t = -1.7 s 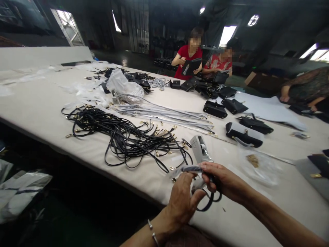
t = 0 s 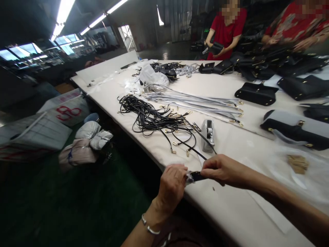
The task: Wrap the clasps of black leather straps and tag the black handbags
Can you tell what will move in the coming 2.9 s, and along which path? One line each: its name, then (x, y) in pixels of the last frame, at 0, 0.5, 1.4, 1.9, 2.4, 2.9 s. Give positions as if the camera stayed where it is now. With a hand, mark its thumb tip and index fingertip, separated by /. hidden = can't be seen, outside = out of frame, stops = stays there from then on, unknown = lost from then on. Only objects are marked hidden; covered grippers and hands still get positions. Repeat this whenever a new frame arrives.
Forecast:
black leather strap with gold clasps: (198, 176) (235, 197) outside (287, 245) (293, 242) (286, 237)
small translucent clasp wrap: (189, 178) (191, 216) (225, 235) (261, 235) (276, 216) (268, 214)
left hand: (185, 174)/(190, 175) (190, 215)/(190, 213) (236, 235)/(232, 231) (265, 227)/(261, 222) (278, 218)/(273, 212) (270, 209)/(274, 212)
right hand: (200, 173)/(206, 180) (201, 221)/(204, 223) (239, 235)/(234, 240) (283, 233)/(276, 227) (289, 218)/(295, 228) (273, 214)/(275, 220)

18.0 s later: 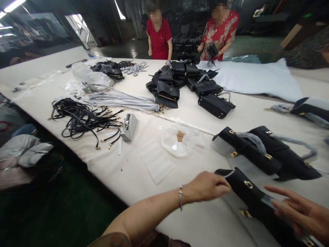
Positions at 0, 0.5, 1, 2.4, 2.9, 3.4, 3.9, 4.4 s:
black handbag with wrapped handle: (254, 204) (262, 215) stops
brown paper tag with white string: hidden hidden (175, 139) (233, 224) (270, 200) (265, 199) (252, 215) (262, 207)
left hand: (227, 187)/(230, 188) (183, 133)/(182, 132) (178, 136)/(177, 140) (252, 234)/(249, 229) (272, 200)/(281, 210) (266, 194)/(264, 195) (271, 189)/(264, 188) (271, 193)/(263, 193)

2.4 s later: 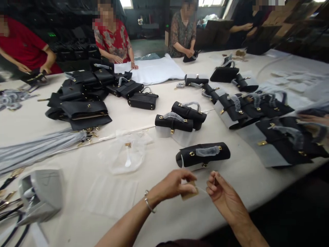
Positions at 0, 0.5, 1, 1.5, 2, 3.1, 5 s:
brown paper tag with white string: (189, 191) (198, 150) (196, 152) (195, 170) (196, 159) (200, 171) hidden
left hand: (198, 187)/(197, 183) (198, 150)/(204, 152) (195, 148)/(195, 149) (192, 145)/(190, 147) (193, 148)/(191, 151) (197, 174)/(198, 177) (129, 142)/(129, 142)
right hand: (215, 174)/(212, 173) (201, 153)/(201, 156) (200, 153)/(199, 153) (199, 161)/(197, 160) (199, 156)/(200, 158) (210, 149)/(213, 138) unknown

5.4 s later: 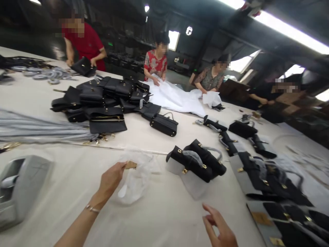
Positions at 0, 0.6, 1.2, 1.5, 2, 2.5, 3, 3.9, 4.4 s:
black handbag with wrapped handle: (189, 169) (189, 169) (189, 169) (189, 169) (189, 169) (189, 169) (189, 169) (200, 200) (200, 200)
brown paper tag with white string: (131, 165) (154, 208) (135, 198) (139, 193) (139, 191) (160, 219) (171, 224) hidden hidden
spare brown paper tag: (129, 165) (144, 206) (122, 198) (122, 195) (128, 169) stops
left hand: (125, 166)/(128, 165) (153, 204)/(147, 214) (120, 189)/(126, 196) (125, 188)/(123, 195) (125, 187)/(128, 179) (156, 217)/(158, 228) (169, 215)/(169, 225) (217, 208)/(210, 200) (199, 202)/(198, 205)
right hand: (206, 218)/(203, 206) (152, 218)/(151, 211) (141, 206)/(140, 192) (147, 213)/(144, 208) (145, 209)/(145, 215) (164, 210)/(163, 205) (179, 228)/(178, 233) (206, 198)/(200, 192) (204, 214)/(207, 220)

